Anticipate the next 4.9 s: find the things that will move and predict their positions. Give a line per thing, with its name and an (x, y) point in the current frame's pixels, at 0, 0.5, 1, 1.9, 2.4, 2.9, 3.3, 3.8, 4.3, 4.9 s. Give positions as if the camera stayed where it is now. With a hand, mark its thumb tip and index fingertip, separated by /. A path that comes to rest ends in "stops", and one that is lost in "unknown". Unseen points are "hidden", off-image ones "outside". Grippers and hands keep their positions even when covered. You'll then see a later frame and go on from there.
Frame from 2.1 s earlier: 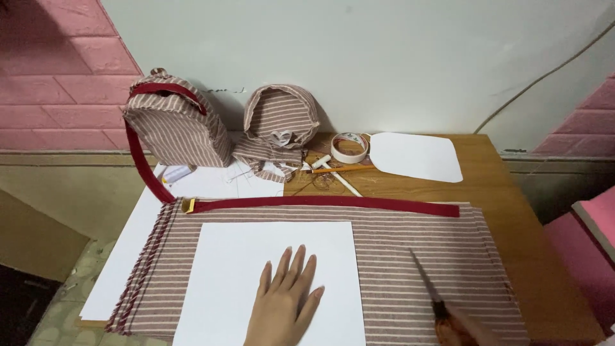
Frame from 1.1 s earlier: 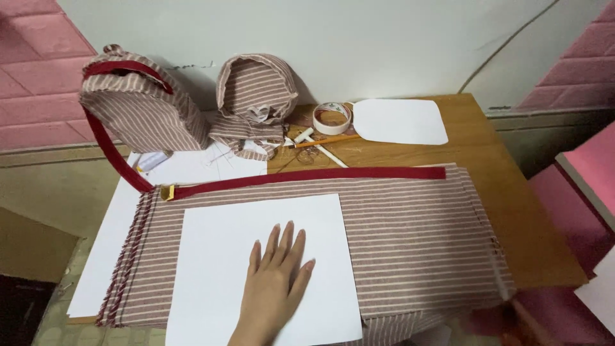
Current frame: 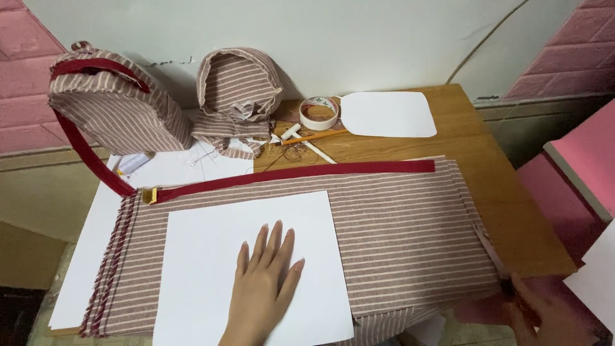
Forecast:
orange-handled scissors: (505, 284) (508, 282) (509, 283) (517, 231) (550, 234) (525, 317) (503, 315) (509, 309) (514, 311) (519, 319)
right hand: (508, 307)/(514, 269) (514, 307)/(513, 266) (512, 305)/(515, 277) (480, 238)/(516, 227) (511, 239)/(540, 233) (492, 292)/(488, 292) outside/(501, 300) (529, 317)/(516, 278) (515, 291)/(606, 334) (516, 334)/(515, 299)

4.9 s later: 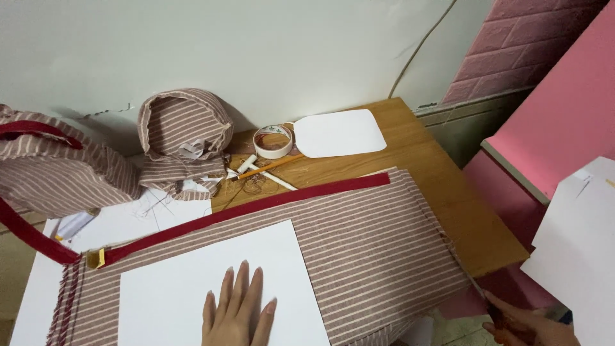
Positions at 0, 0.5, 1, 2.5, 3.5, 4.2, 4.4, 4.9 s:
orange-handled scissors: (491, 308) (491, 308) (512, 271) (307, 152) (284, 157) stops
small piece of thread: hidden hidden hidden hidden (255, 180) (258, 181) (258, 182) (235, 176)
left hand: (271, 304)/(258, 268) (272, 303)/(258, 268) (271, 304)/(257, 269) (253, 296)/(251, 264) (250, 184)/(253, 183) (255, 185)/(257, 188) (255, 186)/(257, 189) (230, 178)/(238, 179)
right hand: (491, 324)/(484, 289) (487, 324)/(482, 290) (490, 287)/(511, 266) (287, 176)/(296, 157) (262, 182)/(266, 165) (264, 181)/(270, 163) (265, 184)/(271, 167) (270, 173)/(267, 171)

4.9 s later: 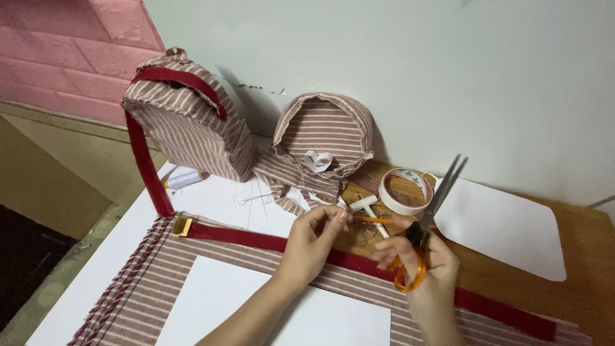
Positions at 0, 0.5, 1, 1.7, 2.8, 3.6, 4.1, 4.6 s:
orange-handled scissors: (420, 229) (390, 246) (377, 258) (374, 259) (374, 261) stops
small piece of thread: (349, 217) (330, 203) stops
left hand: (344, 217)/(350, 221) (324, 198)/(332, 204) (328, 203)/(337, 205) (328, 202)/(336, 207) stops
right hand: (395, 241)/(388, 231) (379, 264)/(371, 269) (363, 272)/(370, 290) (362, 273)/(367, 290) (360, 275)/(370, 293) (360, 273)/(362, 287) (355, 272)/(371, 297) (357, 275)/(361, 289)

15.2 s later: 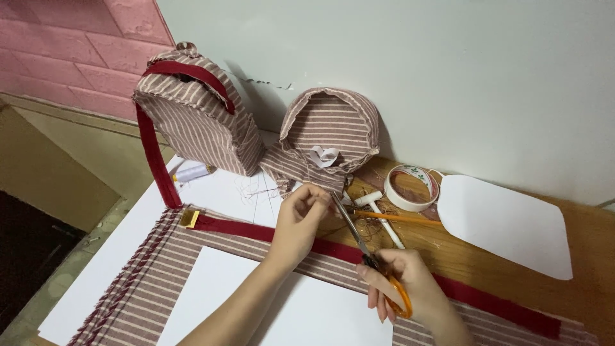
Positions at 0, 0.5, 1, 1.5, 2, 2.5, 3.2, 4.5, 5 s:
orange-handled scissors: (368, 257) (367, 257) (365, 258) (366, 258) (366, 258) (365, 257) (365, 258) (403, 234) (412, 230)
small piece of thread: (332, 197) (330, 197) (331, 198) (330, 198) (330, 198) (330, 198) (331, 199) (371, 239) (370, 233)
left hand: (328, 194)/(331, 204) (327, 195)/(331, 205) (328, 194)/(332, 204) (328, 194)/(332, 203) (327, 196)/(332, 204) (326, 194)/(329, 205) (328, 195)/(332, 205) (370, 241)/(371, 246) (364, 231)/(360, 240)
right hand: (353, 271)/(363, 285) (353, 271)/(362, 285) (351, 271)/(362, 286) (350, 269)/(364, 287) (352, 271)/(364, 285) (349, 271)/(361, 287) (351, 271)/(361, 286) (372, 248)/(382, 230) (378, 243)/(390, 232)

